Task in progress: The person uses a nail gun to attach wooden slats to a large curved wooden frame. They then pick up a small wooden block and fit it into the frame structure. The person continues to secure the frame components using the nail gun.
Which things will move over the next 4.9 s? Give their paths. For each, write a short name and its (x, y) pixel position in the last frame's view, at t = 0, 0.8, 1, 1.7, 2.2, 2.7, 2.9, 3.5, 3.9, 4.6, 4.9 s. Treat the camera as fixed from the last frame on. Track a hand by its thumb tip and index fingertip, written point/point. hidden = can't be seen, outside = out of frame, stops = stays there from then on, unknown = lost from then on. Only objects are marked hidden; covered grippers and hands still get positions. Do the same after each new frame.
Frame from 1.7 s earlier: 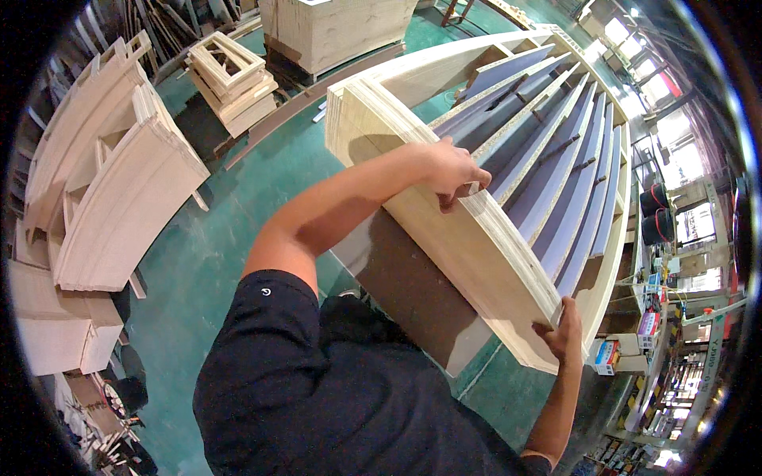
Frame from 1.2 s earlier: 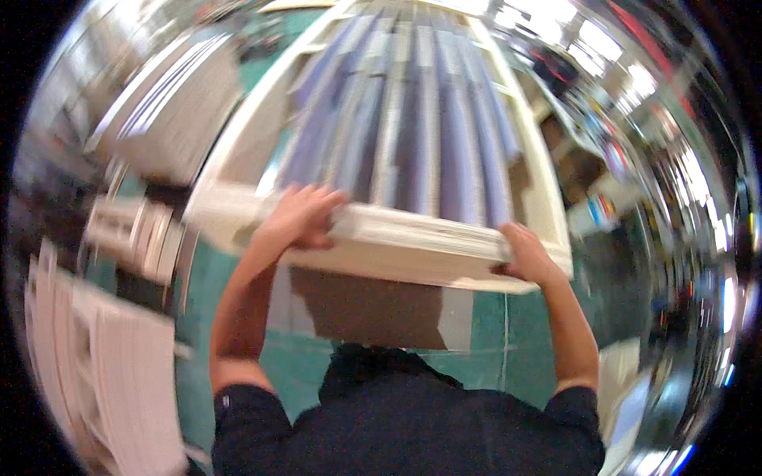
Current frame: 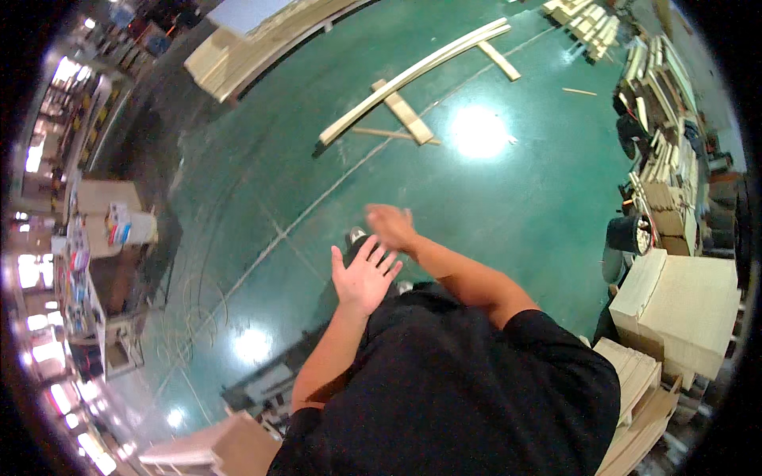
long curved plywood strip: (411, 69) (411, 69) (411, 69) (411, 69) (402, 85) (402, 88) (402, 81) (392, 51) outside (160, 127) (143, 281)
long curved plywood strip: (414, 74) (414, 74) (414, 74) (414, 74) (407, 89) (408, 94) (409, 87) (408, 54) outside (171, 103) (140, 255)
left hand: (333, 247)/(376, 234) (334, 159)/(336, 155) (306, 147)/(308, 142) (362, 83)/(359, 86) (377, 99)/(372, 97) (381, 97)/(376, 91) (375, 96)/(368, 90) (376, 90)/(349, 81) (372, 94)/(326, 85) (315, 198)/(283, 228) (297, 238)/(294, 263)
right hand: (371, 226)/(372, 212) (464, 191)/(465, 192) (463, 176)/(460, 182) (401, 64)/(405, 72) (417, 70)/(416, 82) (421, 69)/(414, 73) (419, 70)/(410, 73) (401, 31)/(385, 34) outside (124, 77)/(110, 127) (88, 247)/(101, 288)

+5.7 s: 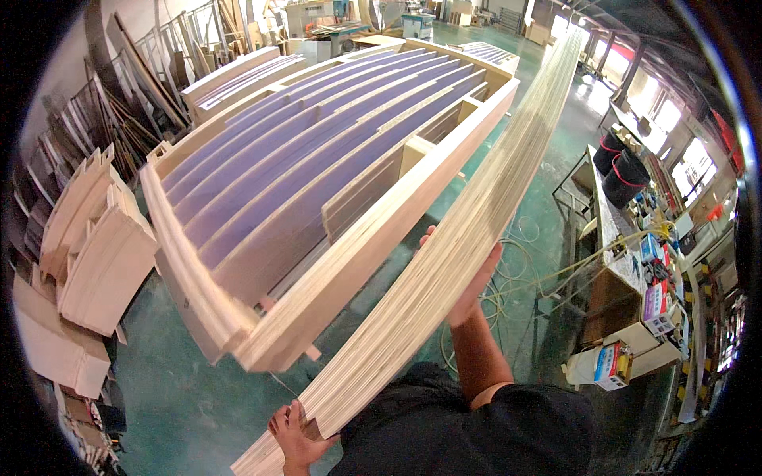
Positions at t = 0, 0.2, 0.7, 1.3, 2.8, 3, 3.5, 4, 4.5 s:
long curved plywood strip: (436, 257) (456, 176) (483, 107) (399, 164) (374, 194) (398, 172) (400, 141) stops
long curved plywood strip: (460, 271) (475, 182) (484, 131) (462, 104) (431, 151) (442, 148) (471, 212) outside (103, 375)
left hand: (334, 438)/(292, 405) (359, 377)/(323, 348) (410, 249)/(368, 210) (410, 219)/(377, 166) (398, 225)/(372, 179) (402, 228)/(379, 187) (417, 305)/(399, 291) (337, 421)/(307, 428) (214, 462)/(198, 471)
right hand: (497, 242)/(444, 223) (502, 177)/(469, 160) (498, 129)/(479, 114) (485, 116)/(476, 118) (474, 123)/(465, 127) (480, 125)/(469, 127) (501, 125)/(482, 125) (389, 114)/(367, 119) (78, 297)/(88, 297)

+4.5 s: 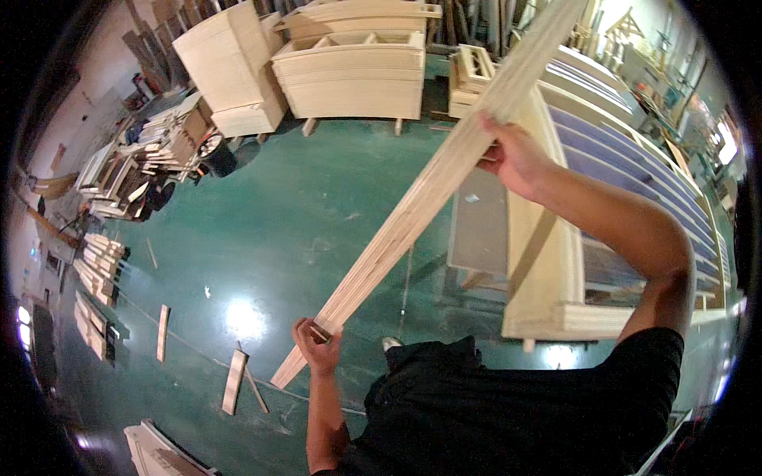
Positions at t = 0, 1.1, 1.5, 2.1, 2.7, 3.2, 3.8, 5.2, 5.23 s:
long curved plywood strip: (425, 194) (381, 37) (396, 45) (470, 68) (545, 109) (585, 162) (626, 182) (629, 165) (629, 164)
left hand: (341, 328)/(315, 317) (369, 56)/(376, 60) (392, 53)/(400, 57) (458, 70)/(460, 73) (523, 87)/(523, 92) (569, 88)/(577, 89) (629, 125)/(632, 126) (654, 164)/(660, 169) (654, 164)/(660, 169)
right hand: (485, 115)/(476, 123) (383, 79)/(392, 77) (396, 86)/(409, 83) (435, 82)/(448, 92) (485, 89)/(493, 93) (542, 92)/(552, 95) (599, 110)/(610, 116) (624, 146)/(632, 152) (625, 146)/(632, 151)

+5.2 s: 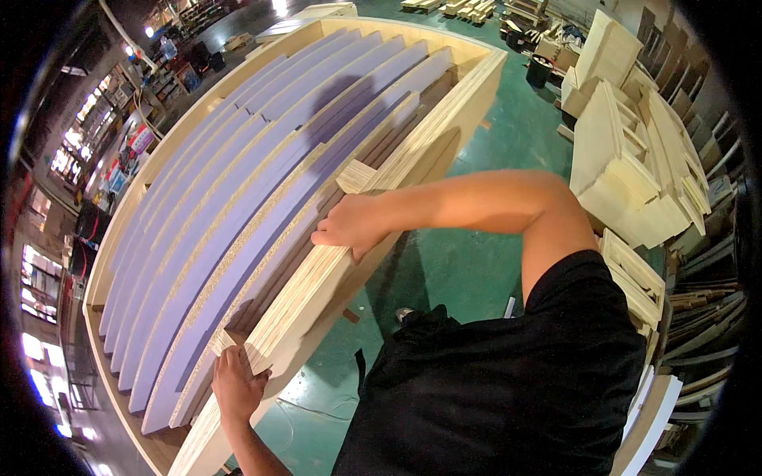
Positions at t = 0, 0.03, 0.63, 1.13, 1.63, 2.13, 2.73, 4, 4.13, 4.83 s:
long curved plywood strip: (327, 264) (327, 264) (332, 254) (236, 254) stops
left hand: (268, 376)/(242, 352) (267, 376)/(242, 352) (267, 377)/(246, 351) (356, 277)/(335, 233) (548, 234)/(541, 235) (627, 137)/(624, 141) (574, 60)/(571, 63) (343, 35)/(349, 38) (334, 37)/(328, 46) (314, 101)/(321, 103)
right hand: (361, 258)/(333, 238) (360, 259)/(334, 238) (348, 257)/(319, 242) (533, 312)/(527, 310) (559, 279)/(555, 278) (607, 172)/(610, 174) (553, 94)/(553, 96) (343, 44)/(339, 49) (328, 48)/(327, 56) (288, 69)/(291, 70)

